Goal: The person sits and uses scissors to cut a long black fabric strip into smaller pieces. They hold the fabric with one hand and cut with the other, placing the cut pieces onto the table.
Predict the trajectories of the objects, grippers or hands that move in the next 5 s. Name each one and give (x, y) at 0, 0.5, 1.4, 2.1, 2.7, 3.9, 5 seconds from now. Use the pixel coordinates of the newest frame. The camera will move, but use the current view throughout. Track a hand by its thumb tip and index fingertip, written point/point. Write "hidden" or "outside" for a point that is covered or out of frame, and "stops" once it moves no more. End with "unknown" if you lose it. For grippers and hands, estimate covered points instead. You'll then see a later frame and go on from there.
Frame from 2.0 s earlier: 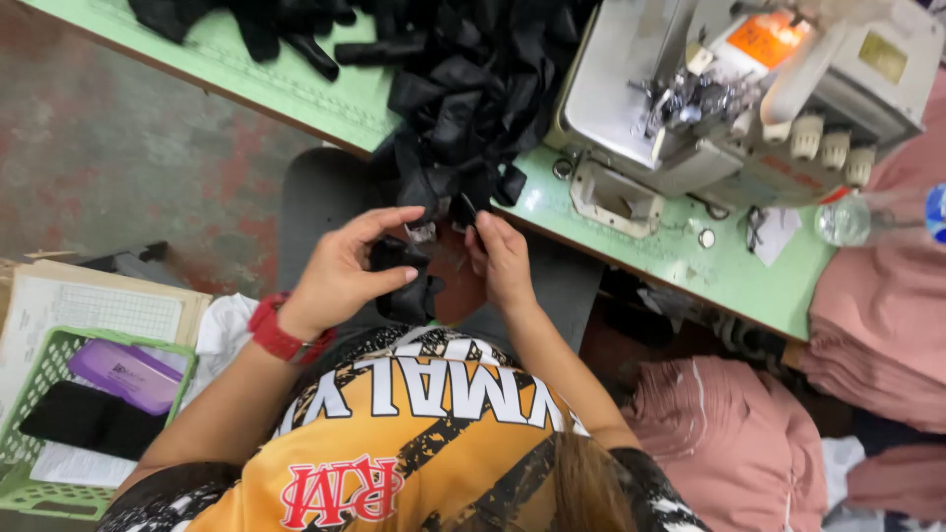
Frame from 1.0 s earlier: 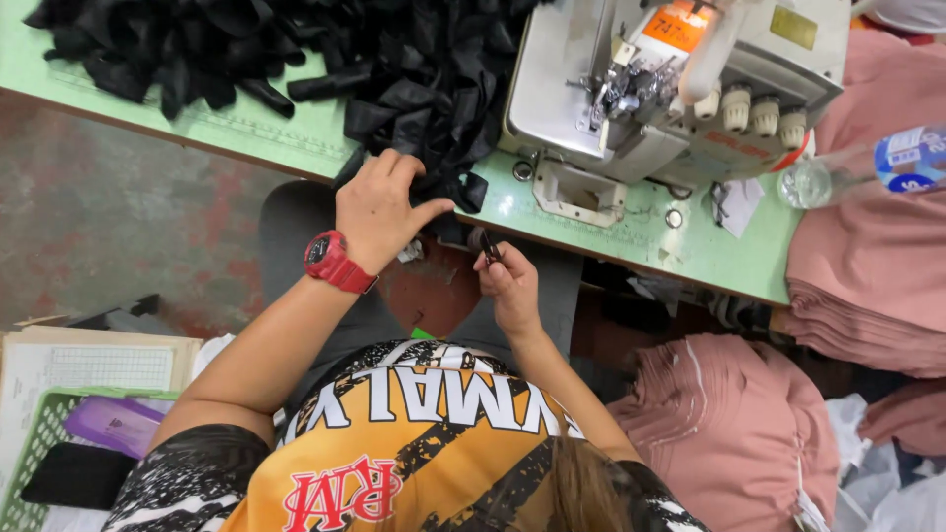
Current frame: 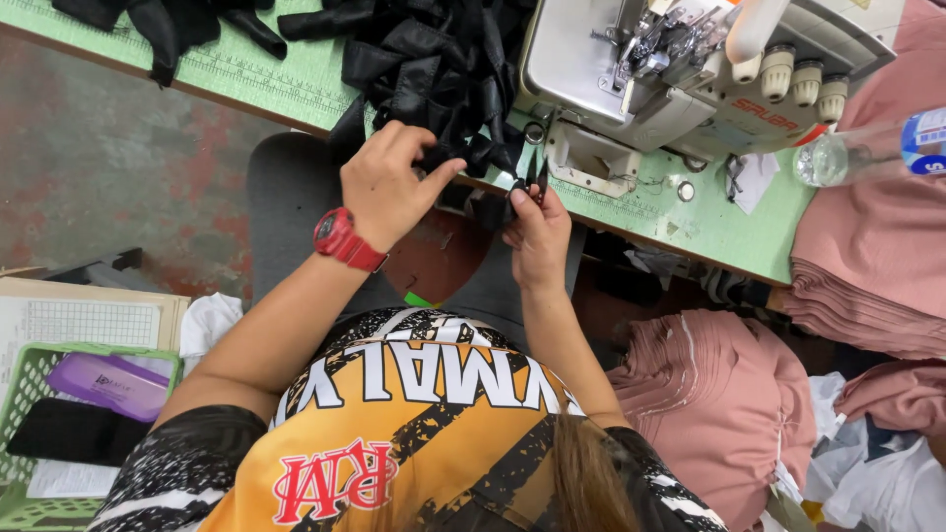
small thread snips with red handles: (535, 179) (520, 194) (727, 279) (750, 340) (706, 325) (707, 331) (547, 321)
long chained black fabric strip: (466, 160) (429, 170) (477, 253) (503, 312) (471, 313) (470, 276) (416, 286)
left hand: (458, 161)/(431, 148) (370, 195)/(376, 201) (410, 176)/(402, 171) (349, 321)/(323, 300) (336, 263)/(310, 260) (287, 266)/(263, 256) (297, 296)/(316, 282)
right hand: (515, 191)/(520, 197) (504, 211)/(498, 215) (718, 280)/(722, 285) (701, 334)/(706, 327) (669, 335)/(676, 326) (670, 339)/(669, 324) (533, 318)/(540, 311)

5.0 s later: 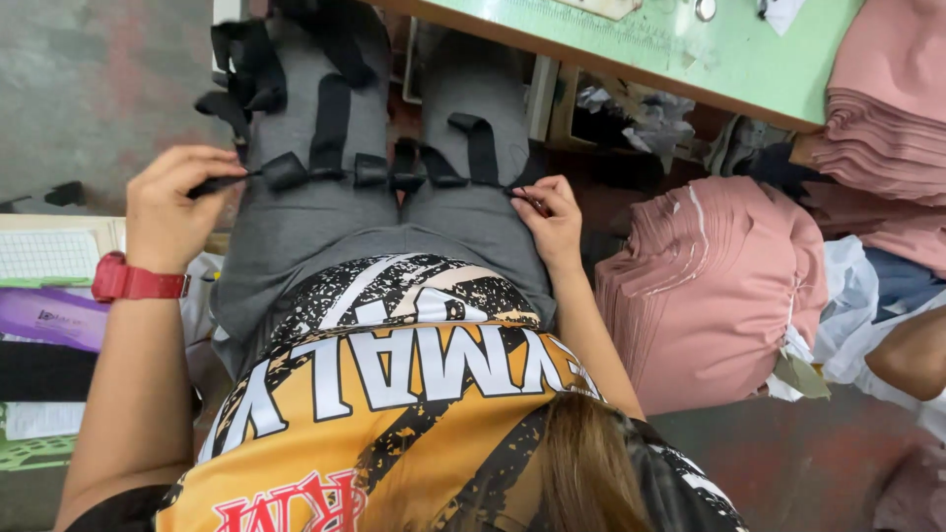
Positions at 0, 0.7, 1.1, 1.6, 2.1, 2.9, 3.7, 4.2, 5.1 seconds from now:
small thread snips with red handles: (531, 201) (488, 229) (449, 244) (433, 238) (457, 215) (418, 240) (437, 218) (395, 192) (404, 289)
long chained black fabric strip: (370, 170) (325, 173) (315, 168) (320, 172) (303, 173) (298, 167) (289, 183) (275, 194) (273, 192)
left hand: (222, 191)/(240, 170) (436, 207)/(453, 173) (414, 242)/(411, 180) (412, 261)/(416, 192) (399, 244)/(397, 184) (385, 250)/(372, 185) (386, 266)/(386, 208) (373, 284)/(345, 203) (360, 244)/(357, 216)
right hand: (515, 200)/(522, 190) (462, 232)/(473, 219) (447, 249)/(436, 241) (441, 229)/(445, 248) (427, 219)/(433, 211) (420, 232)/(425, 246) (423, 230)/(416, 207) (380, 227)/(382, 208) (377, 286)/(373, 269)

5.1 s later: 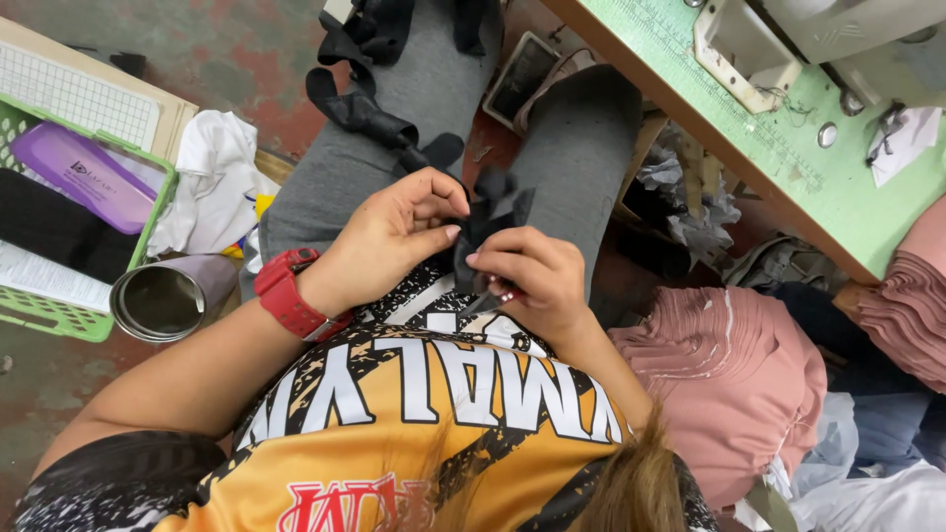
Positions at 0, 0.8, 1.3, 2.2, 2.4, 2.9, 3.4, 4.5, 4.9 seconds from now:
small thread snips with red handles: (495, 291) (487, 249) (493, 244) (517, 241) (480, 273) (495, 220) (481, 228) (477, 234) (521, 194)
long chained black fabric strip: (406, 148) (414, 151) (414, 146) (409, 149) (401, 147) (415, 134) stops
left hand: (459, 230)/(469, 202) (447, 258)/(461, 190) (447, 251)/(450, 177) (452, 246)/(453, 198) (440, 218)/(440, 195) (445, 248)/(459, 174) (439, 251)/(468, 171) (445, 259)/(475, 173) (444, 255)/(467, 172)
right hand: (470, 278)/(470, 260) (495, 246)/(494, 255) (502, 240)/(501, 253) (479, 227)/(484, 215) (469, 264)/(454, 244) (508, 212)/(498, 229) (494, 221)/(495, 244) (489, 226)/(496, 248) (493, 194)/(498, 186)

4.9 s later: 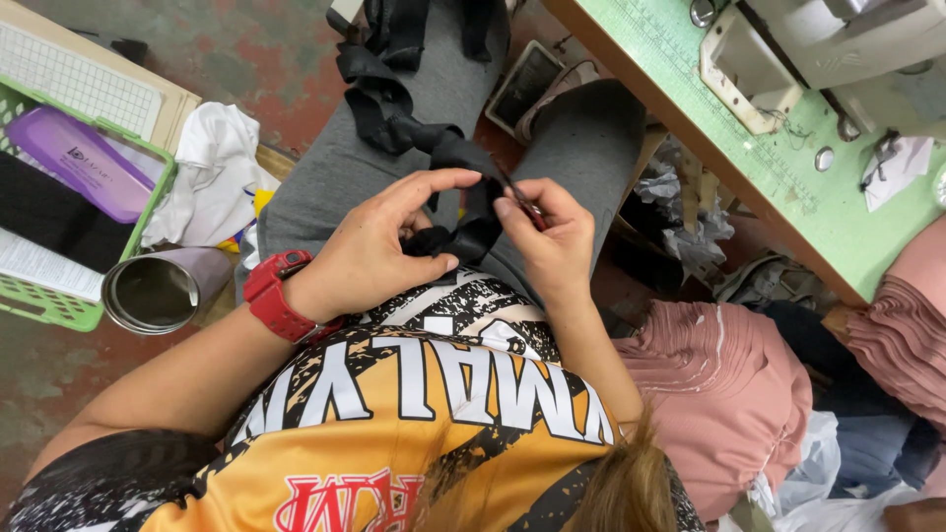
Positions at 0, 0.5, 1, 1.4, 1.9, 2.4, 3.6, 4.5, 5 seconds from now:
small thread snips with red handles: (525, 204) (478, 271) (497, 225) (486, 238) (476, 263) (480, 254) (484, 260) (484, 237) (526, 204)
long chained black fabric strip: (429, 140) (408, 137) (420, 137) (431, 147) (436, 155) (436, 156) (436, 143) stops
bunch of cut black fabric pieces: (429, 242) (441, 228) (426, 226) (429, 245) (430, 257) (431, 260) (444, 219) (433, 233) (441, 240)
left hand: (447, 261)/(474, 180) (446, 214)/(446, 183) (450, 237)/(456, 171) (451, 263)/(480, 179) (452, 280)/(489, 192) (452, 280)/(490, 192) (463, 234)/(454, 184) (445, 249)/(472, 187) (449, 260)/(483, 205)
right hand: (498, 202)/(503, 195) (471, 269)/(471, 256) (515, 220)/(501, 229) (498, 227)/(496, 257) (488, 247)/(489, 267) (490, 242)/(489, 266) (453, 265)/(463, 255) (495, 226)/(492, 252) (509, 215)/(505, 197)

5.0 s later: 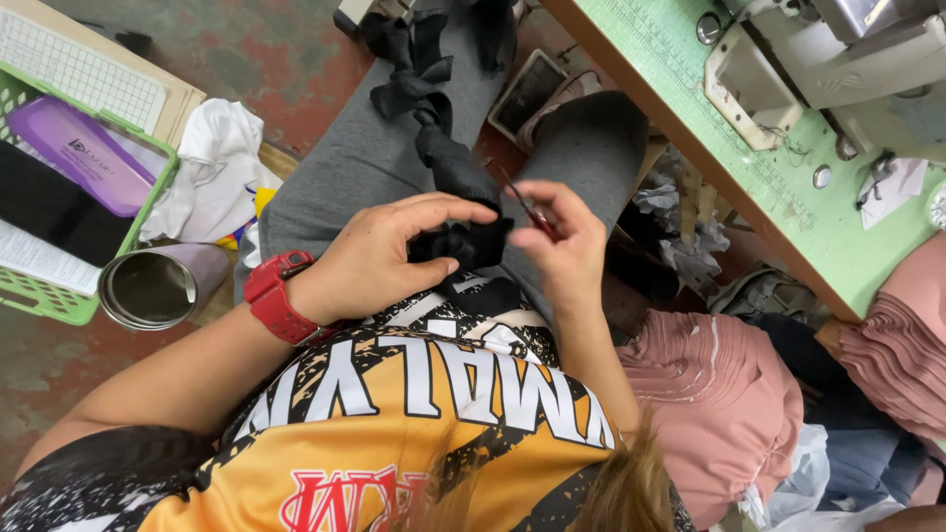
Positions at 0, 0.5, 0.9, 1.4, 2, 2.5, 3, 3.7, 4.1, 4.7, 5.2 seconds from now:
small thread snips with red handles: (532, 211) (469, 286) (521, 264) (490, 245) (533, 177) (558, 189) (570, 188) (580, 230) (515, 283) (502, 328) (554, 272)
long chained black fabric strip: (440, 148) (444, 132) (442, 134) (446, 145) (463, 128) (483, 123) (487, 109) (553, 179) (520, 197) (523, 214) (524, 162)
bunch of cut black fabric pieces: (448, 244) (435, 233) (441, 235) (444, 250) (454, 256) outside hidden hidden hidden hidden hidden
left hand: (455, 264)/(491, 211) (452, 213)/(451, 176) (456, 246)/(473, 196) (445, 256)/(495, 212) (460, 264)/(512, 247) outside outside (557, 235)/(584, 168) (514, 231)/(526, 221) (502, 246)/(502, 255) (504, 268)/(537, 200)
right hand: (516, 222)/(511, 204) (464, 266)/(456, 258) (495, 275)/(489, 240) (490, 244)/(499, 247) (502, 199)/(518, 202) (534, 205)/(556, 223) (547, 203)/(566, 217) (552, 230)/(566, 234) (501, 279)/(509, 266) (491, 308)/(482, 298) (574, 277)/(534, 253)

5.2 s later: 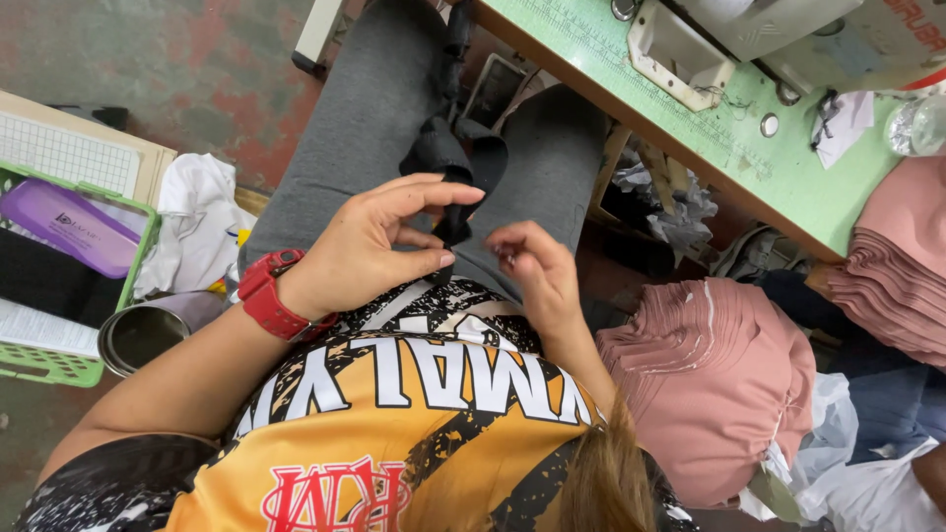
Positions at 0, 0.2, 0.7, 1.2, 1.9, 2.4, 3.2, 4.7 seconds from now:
small thread snips with red handles: (504, 257) (474, 254) (459, 249) (539, 201) (429, 330) (438, 324) (480, 256) (464, 263)
long chained black fabric strip: (449, 160) (451, 161) (454, 156) (456, 175) (439, 173) (458, 197) (447, 176) (475, 157)
left hand: (452, 260)/(469, 193) (450, 263)/(472, 193) (448, 266)/(470, 194) (444, 269)/(490, 230) (456, 255)/(447, 219) (431, 276)/(439, 242) (440, 284)/(472, 205) (420, 214)/(435, 206)
right hand: (519, 258)/(486, 243) (482, 243)/(470, 249) (467, 248)/(465, 255) (502, 207)/(516, 207) (423, 313)/(404, 305) (421, 331)/(400, 317) (480, 240)/(476, 258) (476, 230)/(467, 240)

